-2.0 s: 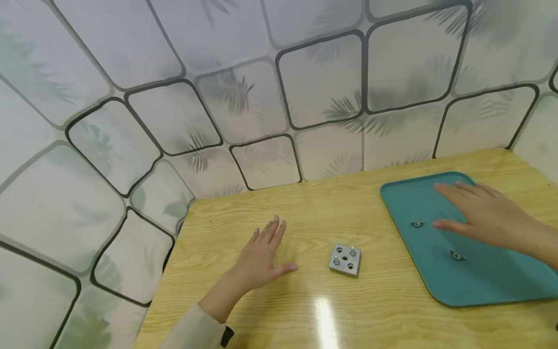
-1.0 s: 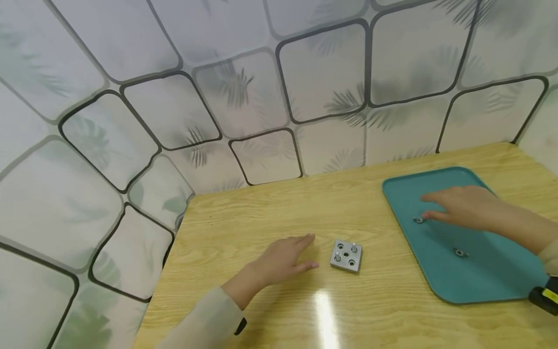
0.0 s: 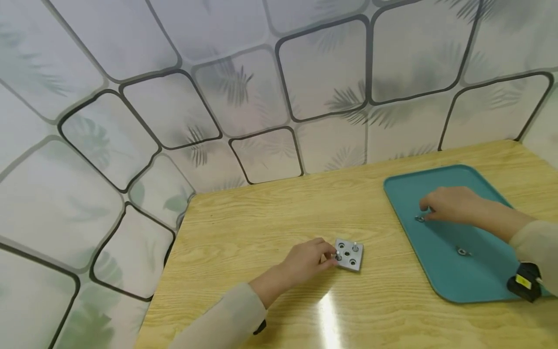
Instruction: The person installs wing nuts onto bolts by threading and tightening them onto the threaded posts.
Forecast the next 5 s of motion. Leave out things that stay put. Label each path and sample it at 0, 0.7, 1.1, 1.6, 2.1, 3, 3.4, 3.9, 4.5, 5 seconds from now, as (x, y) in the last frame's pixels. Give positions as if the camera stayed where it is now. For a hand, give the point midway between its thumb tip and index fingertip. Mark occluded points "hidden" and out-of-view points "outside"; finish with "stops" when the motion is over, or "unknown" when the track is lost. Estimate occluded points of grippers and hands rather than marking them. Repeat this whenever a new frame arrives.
metal wing nut: (420, 218) (418, 216) (415, 217) (415, 215) (416, 213) (417, 215) (413, 213) (404, 219) (387, 228) (372, 233)
right hand: (423, 219) (417, 222) (414, 221) (416, 217) (415, 217) (417, 217) (410, 217) (402, 223) (389, 232) (375, 236)

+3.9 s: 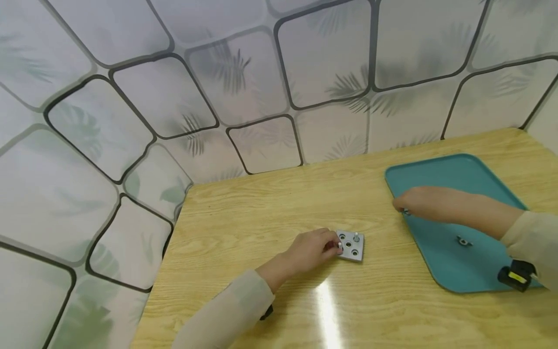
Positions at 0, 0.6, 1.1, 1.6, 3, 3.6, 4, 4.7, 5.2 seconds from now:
metal wing nut: (406, 211) (390, 220) (374, 226) (355, 234) hidden hidden hidden hidden hidden
right hand: (404, 215) (391, 224) (376, 229) (358, 234) (343, 246) (341, 245) (344, 248) stops

